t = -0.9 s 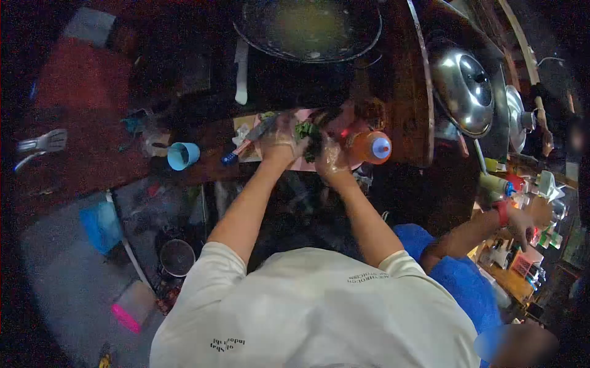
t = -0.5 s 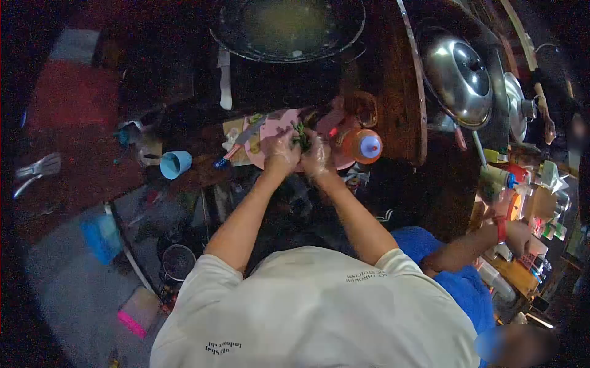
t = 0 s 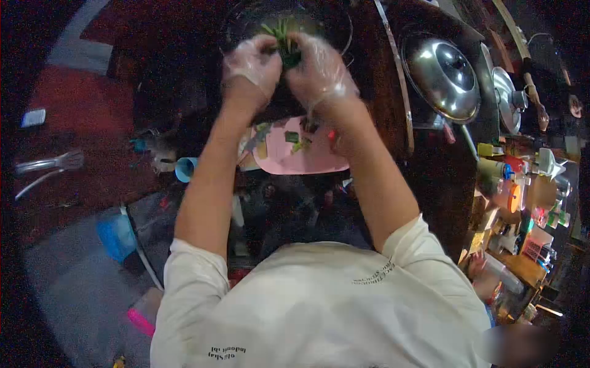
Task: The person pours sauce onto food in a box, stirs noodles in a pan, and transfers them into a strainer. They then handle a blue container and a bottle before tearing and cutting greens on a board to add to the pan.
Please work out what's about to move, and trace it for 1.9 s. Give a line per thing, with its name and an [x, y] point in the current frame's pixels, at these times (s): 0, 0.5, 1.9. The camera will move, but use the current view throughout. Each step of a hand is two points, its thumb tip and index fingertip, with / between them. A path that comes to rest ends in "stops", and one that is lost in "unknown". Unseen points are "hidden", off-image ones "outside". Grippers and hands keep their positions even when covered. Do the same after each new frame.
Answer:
left hand: [277, 54]/[272, 40] [284, 146]/[282, 139] [260, 83]/[246, 75]
right hand: [295, 64]/[296, 42] [310, 140]/[306, 124] [305, 46]/[320, 23]

